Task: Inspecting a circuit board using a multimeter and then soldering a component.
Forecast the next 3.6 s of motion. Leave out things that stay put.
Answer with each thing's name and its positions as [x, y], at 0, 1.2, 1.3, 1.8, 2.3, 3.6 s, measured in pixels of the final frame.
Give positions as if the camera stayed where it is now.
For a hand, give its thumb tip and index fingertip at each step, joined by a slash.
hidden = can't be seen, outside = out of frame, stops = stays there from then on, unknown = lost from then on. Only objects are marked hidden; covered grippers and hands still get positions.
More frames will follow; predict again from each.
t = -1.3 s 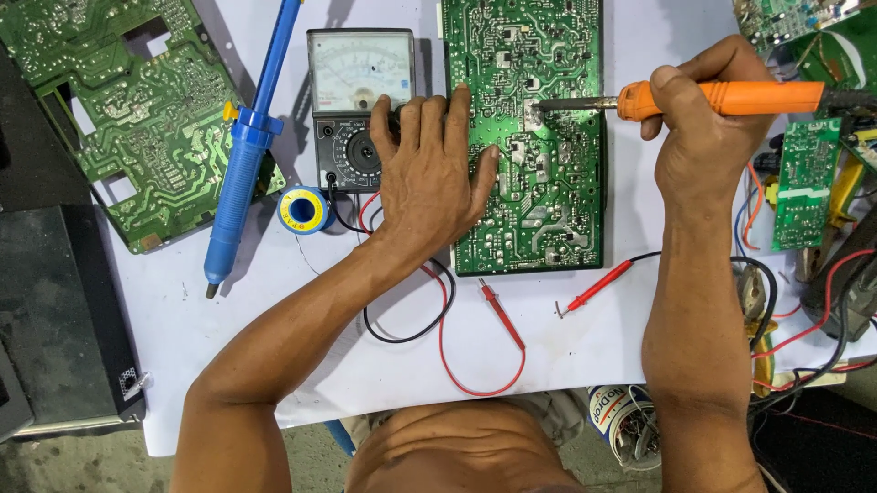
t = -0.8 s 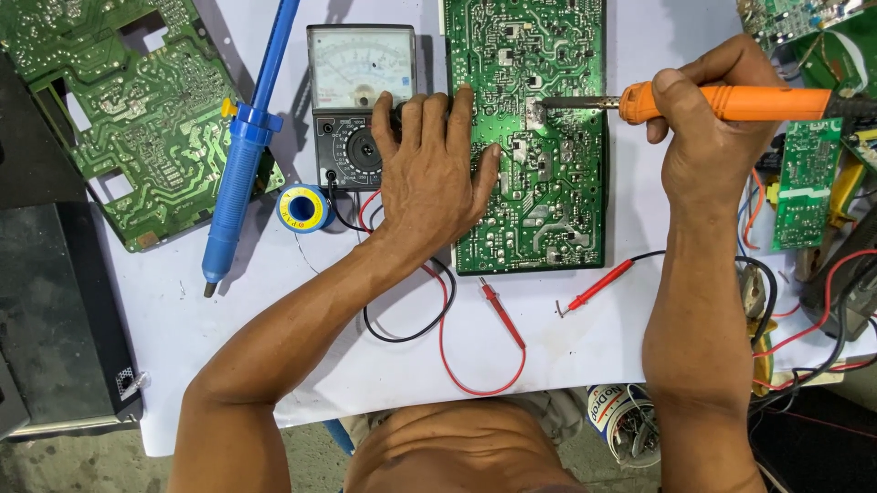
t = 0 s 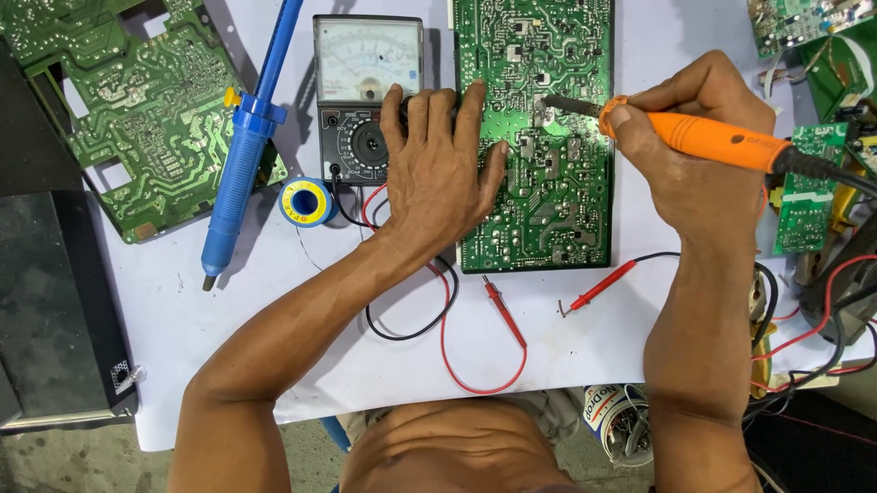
orange soldering iron: [692, 136] [735, 115] [732, 115] [695, 147] [696, 140] [712, 130]
right hand: [616, 107]/[642, 107] [675, 80]/[697, 99] [670, 83]/[691, 102] [623, 117]/[650, 119] [626, 114]/[651, 118] [646, 102]/[667, 109]

